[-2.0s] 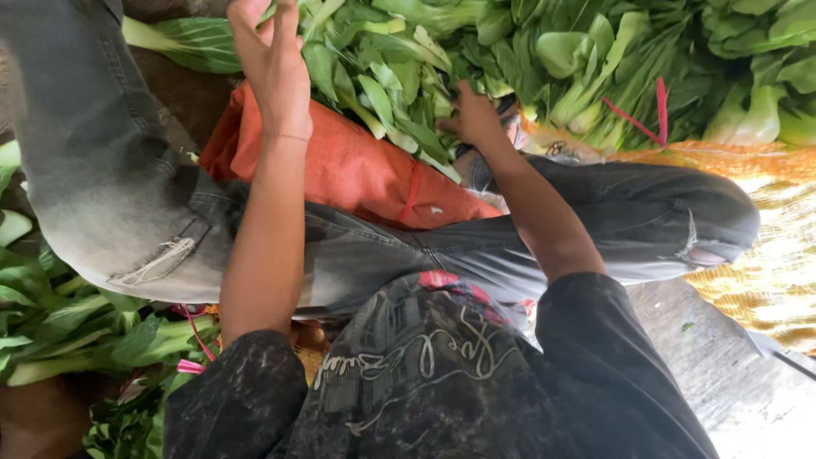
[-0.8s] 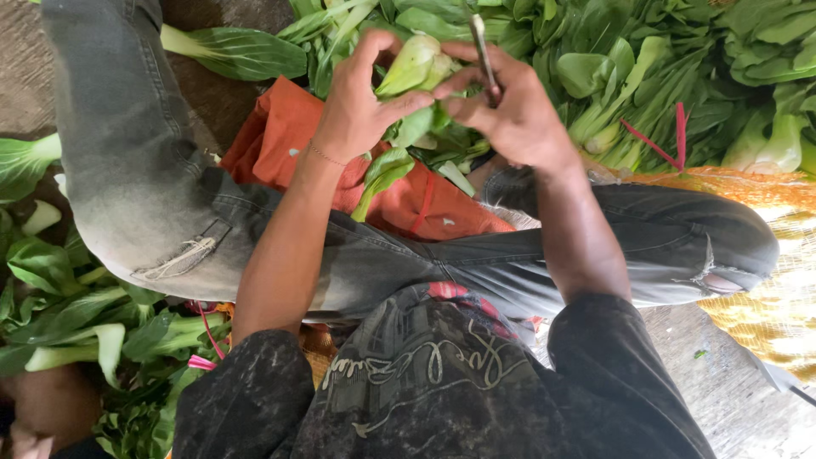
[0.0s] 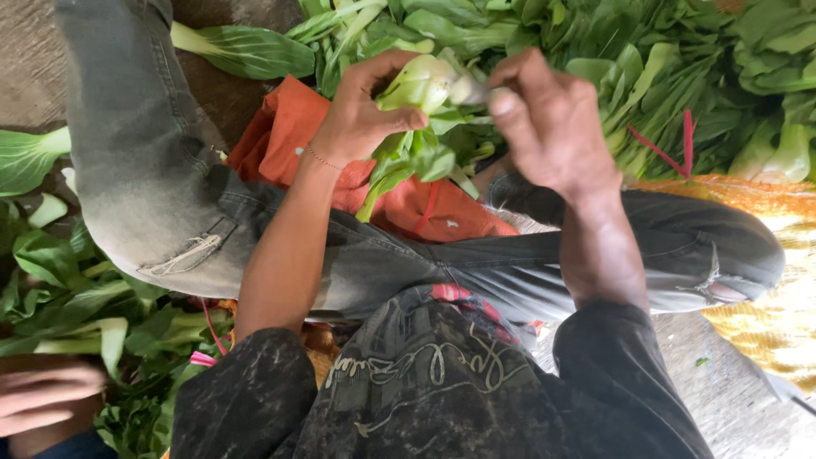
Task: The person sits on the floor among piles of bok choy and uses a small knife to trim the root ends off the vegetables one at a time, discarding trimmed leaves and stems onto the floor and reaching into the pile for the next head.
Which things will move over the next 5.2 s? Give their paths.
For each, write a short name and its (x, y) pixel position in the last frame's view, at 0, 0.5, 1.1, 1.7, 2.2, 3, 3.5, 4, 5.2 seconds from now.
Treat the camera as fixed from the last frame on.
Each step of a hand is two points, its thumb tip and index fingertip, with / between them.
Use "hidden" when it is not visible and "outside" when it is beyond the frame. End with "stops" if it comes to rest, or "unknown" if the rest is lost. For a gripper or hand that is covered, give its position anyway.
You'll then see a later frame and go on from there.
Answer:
small knife with red handle: (474, 92) (446, 131) (471, 114) (509, 84) (507, 69) (522, 65) hidden hidden (538, 160)
bok choy head: (416, 92) (426, 104) (433, 105) (440, 103) (437, 93) (421, 61) (411, 158) (437, 124) (492, 108)
small bok choy head: hidden hidden hidden hidden (470, 101) (496, 91) (556, 162) hidden hidden
left hand: (427, 123)/(429, 65) (432, 133)/(439, 94) (440, 139)/(444, 97) (450, 135)/(446, 91) (458, 104)/(452, 92) (435, 61)/(445, 55) (393, 175)/(382, 140) (416, 143)/(416, 130) (480, 143)/(477, 99)
right hand: (493, 92)/(504, 84) (451, 140)/(481, 87) (470, 124)/(502, 72) (474, 135)/(494, 59) (462, 113)/(485, 80) (479, 110)/(489, 80) (528, 129)/(533, 101) (565, 56)/(577, 50) (511, 75)/(499, 131)

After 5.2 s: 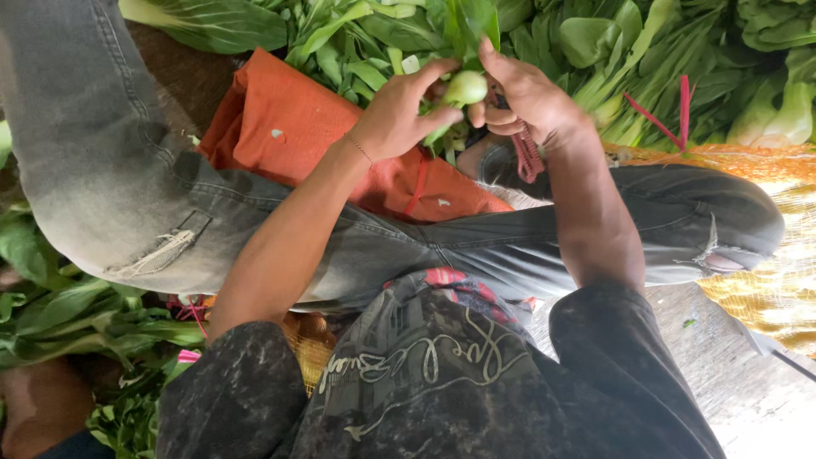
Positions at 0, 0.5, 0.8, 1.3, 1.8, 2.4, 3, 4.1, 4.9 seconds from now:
small knife with red handle: (516, 134) (525, 10) (485, 41) (420, 89) (441, 16) (485, 35) (458, 63) (434, 99) (510, 53)
bok choy head: hidden hidden hidden (471, 32) (433, 29) outside (405, 38) (413, 65) (419, 76)
left hand: (456, 118)/(451, 69) (411, 104)/(387, 58) (412, 112)/(389, 62) (417, 124)/(404, 78) (390, 98)/(371, 75) (435, 35)/outside (429, 63)/(397, 10) (429, 86)/(398, 46) (447, 113)/(414, 37)
right hand: (485, 41)/(475, 103) (506, 43)/(528, 22) unknown

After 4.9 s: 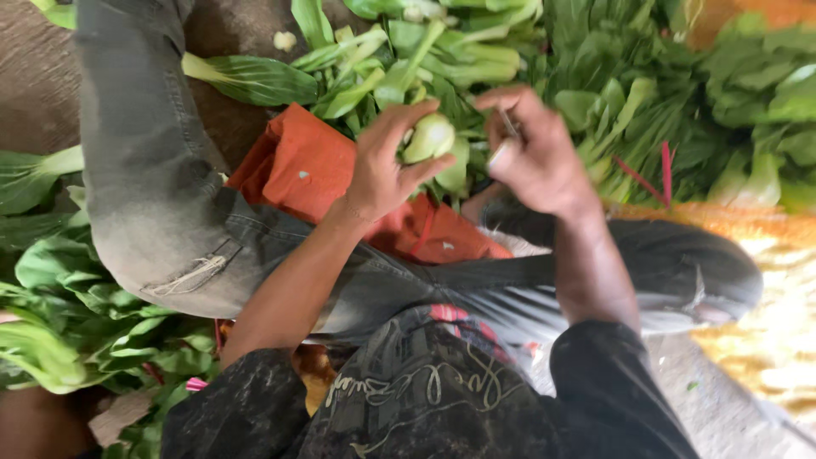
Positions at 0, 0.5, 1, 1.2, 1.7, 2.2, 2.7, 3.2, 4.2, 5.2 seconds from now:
small knife with red handle: (510, 124) (487, 108) outside (624, 16) (533, 46) (510, 52) (503, 85) (490, 137) (444, 157) (472, 149)
bok choy head: (431, 138) (461, 136) hidden hidden hidden hidden hidden hidden hidden hidden
large bok choy head: (478, 61) (478, 61) (478, 61) (478, 61) (478, 61) (480, 69) (439, 126) (409, 99) (424, 124) (436, 125)
left hand: (454, 169)/(429, 107) (438, 154)/(412, 100) (417, 146)/(391, 114) (420, 157)/(398, 115) (416, 181)/(403, 131) (427, 170)/(416, 122) (465, 152)/(437, 98) (444, 121)/(398, 75) (441, 139)/(402, 99) (455, 157)/(427, 97)
right hand: (483, 148)/(488, 107) (487, 138)/(492, 126) outside outside (518, 73)/(538, 44) (483, 97)/(523, 64) (504, 134)/(504, 145) (496, 147)/(507, 121) (452, 174)/(477, 151) (492, 165)/(511, 148)

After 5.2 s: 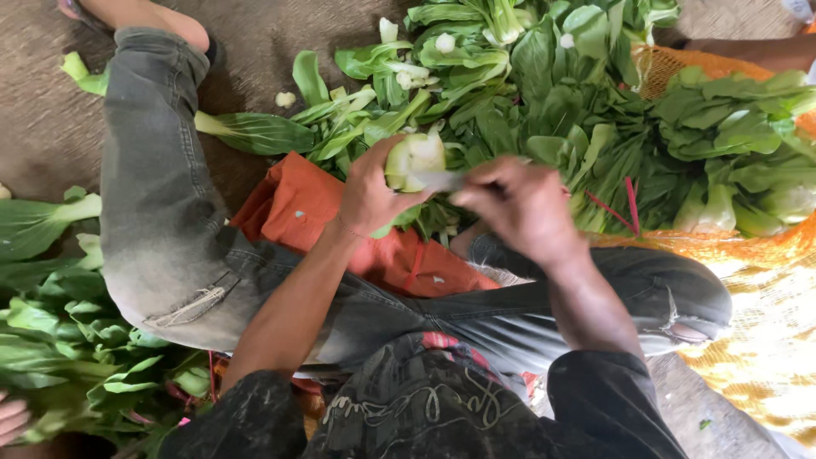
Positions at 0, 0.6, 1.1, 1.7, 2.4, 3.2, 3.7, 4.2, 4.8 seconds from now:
small knife with red handle: (446, 181) (426, 183) (472, 140) (426, 200) (507, 130) (479, 156) hidden hidden hidden
large bok choy head: (414, 162) (414, 160) (408, 170) (410, 173) (416, 206) (430, 205) (443, 195) (465, 233) (490, 256)
left hand: (434, 190)/(406, 139) (421, 194)/(402, 142) (432, 192)/(404, 141) (425, 197)/(407, 151) (435, 219)/(423, 168) (438, 222)/(428, 173) (463, 214)/(458, 172) (461, 224)/(460, 185) (430, 209)/(416, 176)
right hand: (465, 195)/(481, 180) (436, 203)/(452, 187) (482, 157)/(496, 155) (436, 211)/(449, 198) (504, 146)/(518, 145) (452, 180)/(469, 155) (455, 168)/(477, 153) (470, 195)/(481, 184) (480, 226)/(500, 209)

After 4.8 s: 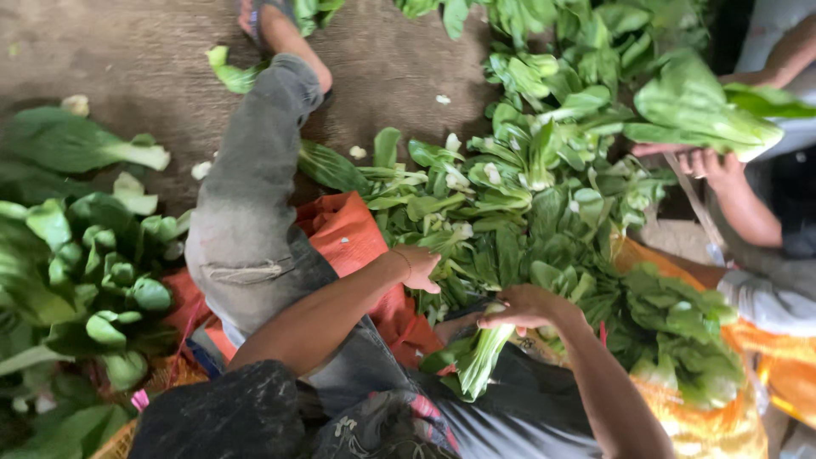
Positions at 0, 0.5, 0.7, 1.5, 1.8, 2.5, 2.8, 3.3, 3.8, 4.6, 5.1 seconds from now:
small knife with red handle: hidden (746, 180) (670, 233) (539, 325) (603, 349) (537, 322) (549, 346) (577, 399) (540, 385) (652, 378) (538, 315)
bok choy head: hidden hidden hidden hidden hidden hidden (556, 337) (556, 337) (557, 339) (614, 312) (496, 265)
left hand: (437, 295)/(432, 263) (434, 290)/(429, 256) (434, 292)/(430, 257) (411, 297)/(410, 261) (411, 297)/(411, 262) (410, 296)/(410, 260) (408, 297)/(408, 262) (453, 322)/(455, 297) (542, 353)/(547, 334) (595, 323)/(609, 295) (512, 294)/(501, 261)
right hand: (482, 324)/(497, 318) outside (670, 153)/(663, 145) (503, 281)/(506, 276) (537, 341)/(541, 327) (541, 336)/(545, 328) (571, 365)/(577, 362) (584, 409)/(589, 419) outside (650, 390)/(662, 376) (545, 323)/(557, 312)

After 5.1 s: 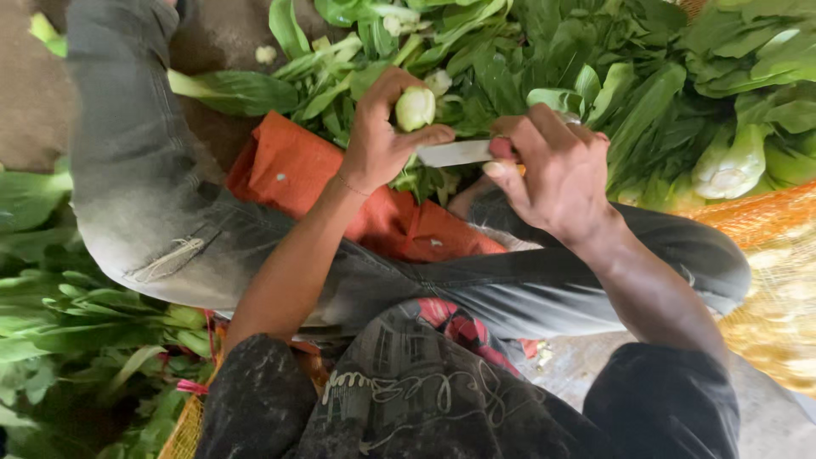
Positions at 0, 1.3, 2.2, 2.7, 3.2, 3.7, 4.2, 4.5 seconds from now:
small knife with red handle: (474, 152) (474, 99) (447, 112) (515, 84) (579, 57) (597, 180) (529, 180) (602, 145)
bok choy head: (414, 108) (406, 142) (418, 149) (423, 25) hidden hidden hidden hidden
left hand: (454, 134)/(423, 98) (447, 162)/(404, 126) (449, 170)/(426, 84) (362, 91)/(324, 64) (373, 136)/(348, 102) (370, 147)/(348, 111) (376, 151)/(354, 112) (383, 150)/(360, 113)
right hand: (482, 159)/(502, 135) (482, 117)/(492, 110) (435, 131)/(439, 106) (501, 35)/(502, 29) (585, 73)/(596, 81) (535, 167)/(545, 162) (546, 179)/(549, 172) (600, 162)/(623, 146)

